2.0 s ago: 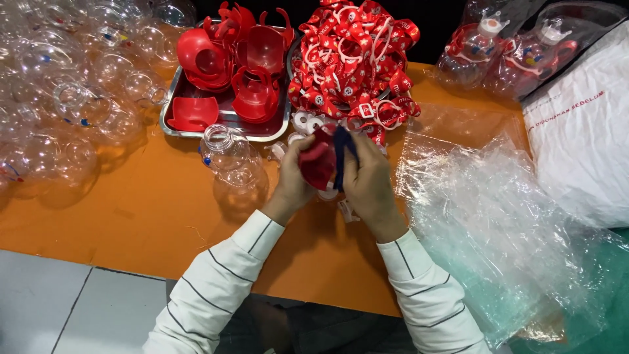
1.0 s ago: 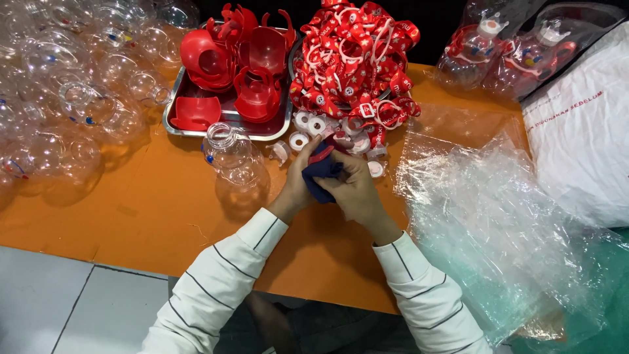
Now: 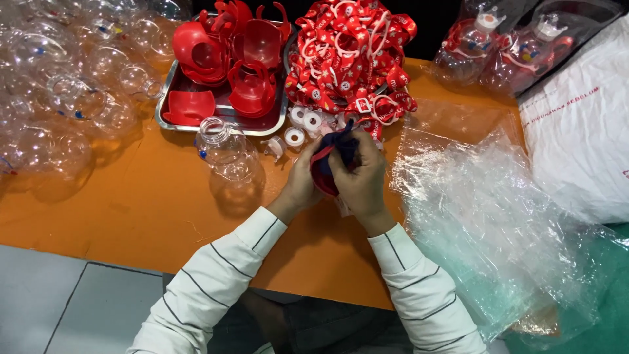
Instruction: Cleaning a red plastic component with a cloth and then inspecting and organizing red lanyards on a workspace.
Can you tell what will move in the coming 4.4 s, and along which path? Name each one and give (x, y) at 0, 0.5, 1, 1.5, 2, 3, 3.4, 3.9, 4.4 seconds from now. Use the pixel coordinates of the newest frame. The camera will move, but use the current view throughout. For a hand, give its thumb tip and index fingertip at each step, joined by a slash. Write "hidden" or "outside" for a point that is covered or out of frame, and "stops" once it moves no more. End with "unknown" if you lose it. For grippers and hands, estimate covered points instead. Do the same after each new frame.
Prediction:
red curved plastic component: (323, 169) (323, 156) (324, 165) (321, 165) (325, 155) (337, 154) (343, 150) hidden hidden
dark blue cloth: (336, 155) (331, 162) (336, 155) (327, 168) (336, 160) (343, 126) (360, 119) (328, 137) (351, 140)
left hand: (321, 137)/(338, 142) (308, 135)/(327, 144) (315, 135)/(337, 147) (308, 134)/(335, 148) (308, 124)/(339, 136) (342, 144)/(352, 145) (331, 145)/(338, 144) (310, 133)/(320, 125) (347, 165)/(346, 173)
right hand: (334, 148)/(339, 139) (320, 168)/(322, 149) (334, 159)/(338, 146) (323, 173)/(316, 159) (315, 179)/(322, 164) (350, 146)/(348, 115) (368, 143)/(361, 120) (329, 157)/(326, 122) (351, 153)/(349, 124)

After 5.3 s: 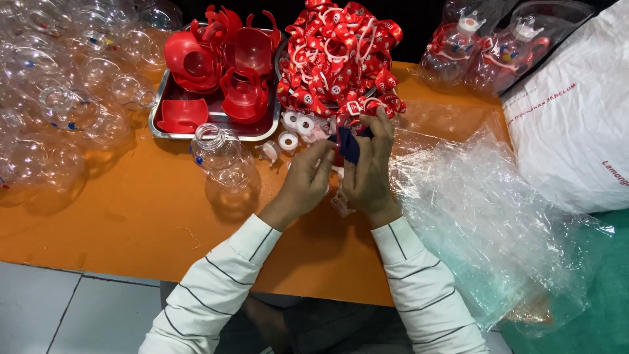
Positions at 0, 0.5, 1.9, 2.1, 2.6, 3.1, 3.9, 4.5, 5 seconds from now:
red curved plastic component: (337, 150) (335, 160) (320, 168) (314, 156) (305, 160) (299, 149) (309, 147) (304, 150) (314, 161)
dark blue cloth: (349, 144) (391, 129) (335, 171) (325, 175) (317, 151) (304, 149) (300, 159) (308, 157) (320, 150)
left hand: (332, 151)/(342, 156) (306, 140)/(320, 151) (317, 137)/(329, 134) (308, 130)/(322, 131) (296, 125)/(310, 131) (291, 123)/(322, 122) (298, 122)/(323, 122) (295, 123)/(324, 122) (305, 132)/(328, 127)
right hand: (346, 146)/(347, 138) (395, 134)/(382, 124) (325, 175)/(328, 172) (316, 170)/(310, 172) (330, 155)/(323, 169) (283, 204)/(297, 160) (285, 207)/(302, 151) (285, 198)/(292, 163) (318, 179)/(320, 143)

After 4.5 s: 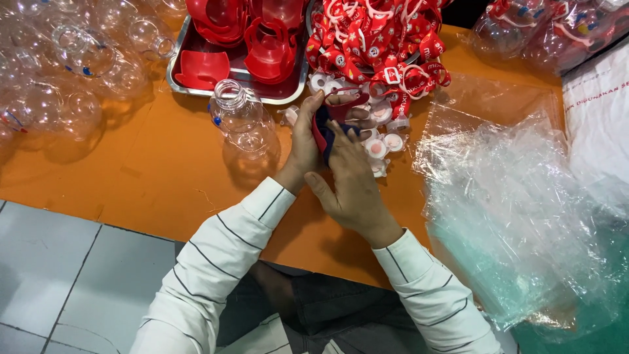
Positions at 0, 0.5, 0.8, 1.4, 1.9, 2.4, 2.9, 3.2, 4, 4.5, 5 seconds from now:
red curved plastic component: (328, 123) (337, 135) (345, 136) (332, 128) (338, 139) (333, 135) (327, 132) (330, 139) (330, 128) (364, 113) (360, 98)
dark blue cloth: (332, 132) (347, 125) (364, 119) (336, 123) (350, 111) (343, 116) (364, 142) (367, 131) (345, 156) (404, 138) (399, 135)
left hand: (322, 91)/(354, 92) (331, 102)/(357, 98) (340, 109)/(367, 101) (316, 95)/(345, 99) (320, 93)/(353, 88) (320, 99)/(350, 102) (331, 90)/(359, 101) (331, 98)/(356, 104) (322, 90)/(349, 94) (332, 91)/(357, 87) (350, 106)/(370, 98)
right hand: (304, 175)/(314, 137) (341, 158)/(347, 116) (346, 150)/(358, 104) (324, 164)/(324, 140) (319, 160)/(355, 101) (308, 171)/(328, 126) (363, 132)/(361, 120) (381, 124)/(375, 117) (319, 156)/(319, 142) (385, 114)/(386, 102) (393, 110)/(399, 113)

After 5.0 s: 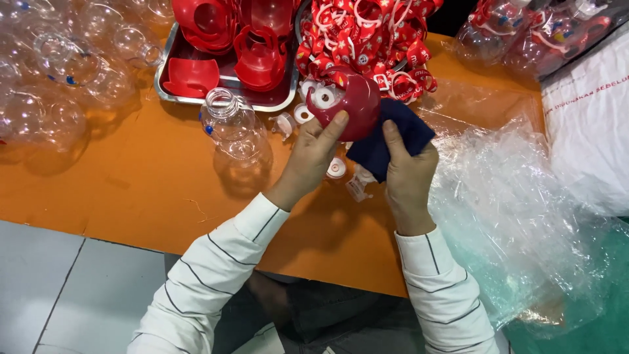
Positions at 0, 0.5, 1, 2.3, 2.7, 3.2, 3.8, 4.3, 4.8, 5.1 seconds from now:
red curved plastic component: (351, 104) (361, 105) (369, 148) (371, 144) (358, 111) (367, 134) (357, 138) (356, 133) (337, 135) (333, 132)
dark blue cloth: (389, 140) (363, 136) (387, 125) (399, 128) (351, 137) (395, 135) (372, 153) (340, 167) (328, 169) (329, 169)
left hand: (342, 112)/(360, 104) (360, 158)/(364, 147) (369, 176)/(368, 184) (372, 174)/(378, 180) (338, 122)/(359, 129) (346, 120)/(370, 121) (344, 119)/(353, 107) (335, 116)/(362, 122) (328, 114)/(351, 119) (317, 111)/(344, 123)
right hand: (383, 115)/(389, 118) (340, 176)/(341, 117) (392, 135)/(387, 99) (390, 143)/(423, 101) (340, 155)/(341, 118) (405, 142)/(407, 106) (383, 147)/(370, 152) (343, 154)/(341, 156) (329, 156)/(321, 158) (318, 189)/(311, 150)

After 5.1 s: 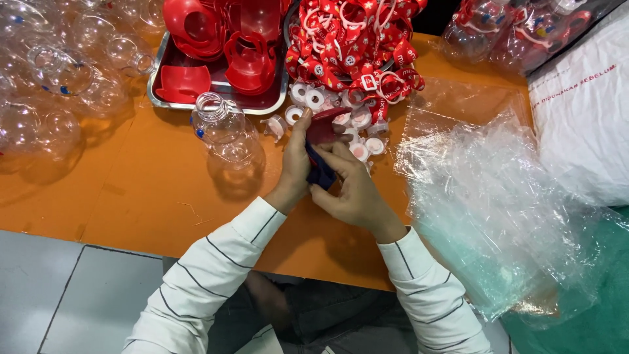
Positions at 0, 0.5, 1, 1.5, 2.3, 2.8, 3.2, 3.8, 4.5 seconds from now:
red curved plastic component: (324, 132) (328, 137) (342, 129) (332, 147) (323, 132) (345, 109) (347, 105) (354, 140) (311, 107)
dark blue cloth: (320, 168) (329, 166) (345, 153) (343, 156) (330, 150) (384, 130) (344, 137) (392, 124) (387, 128)
left hand: (307, 112)/(335, 123) (315, 115)/(335, 114) (324, 127)/(346, 118) (320, 122)/(340, 123) (305, 109)/(330, 108) (318, 107)/(329, 118) (318, 113)/(324, 131) (328, 124)/(330, 146) (292, 104)/(305, 119)
right hand: (310, 188)/(302, 150) (324, 171)/(309, 157) (347, 137)/(348, 153) (347, 137)/(345, 128) (311, 163)/(315, 144) (371, 121)/(376, 124) (330, 148)/(330, 117) (393, 128)/(365, 116) (376, 119)/(381, 115)

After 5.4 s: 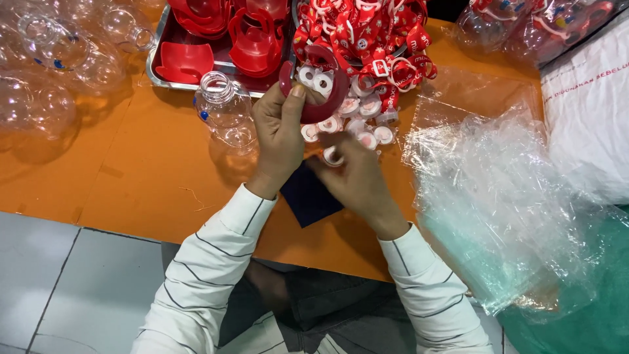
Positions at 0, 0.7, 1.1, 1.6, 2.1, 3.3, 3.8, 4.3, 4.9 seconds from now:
red curved plastic component: (316, 88) (321, 142) (305, 166) (268, 168) (292, 176) (277, 143) (301, 106) (273, 99) (276, 127)
clear plastic bottle with blue eyes: (226, 111) (226, 111) (224, 108) (247, 128) (264, 144) (243, 134) (290, 89) (279, 96) (255, 122)
left hand: (300, 86)/(313, 105) (306, 130)/(312, 129) (258, 127)/(179, 87) (233, 134)/(242, 101) (276, 167)/(265, 131) (284, 155)/(235, 109) (291, 154)/(284, 80) (287, 150)/(250, 70) (279, 171)/(259, 106)
right hand: (308, 163)/(318, 142) (340, 141)/(328, 142) (328, 146)/(311, 153) (281, 143)/(275, 159) (295, 132)/(301, 134) (302, 119)/(303, 92) (306, 116)/(289, 90) (272, 139)/(300, 87) (265, 163)/(291, 101)

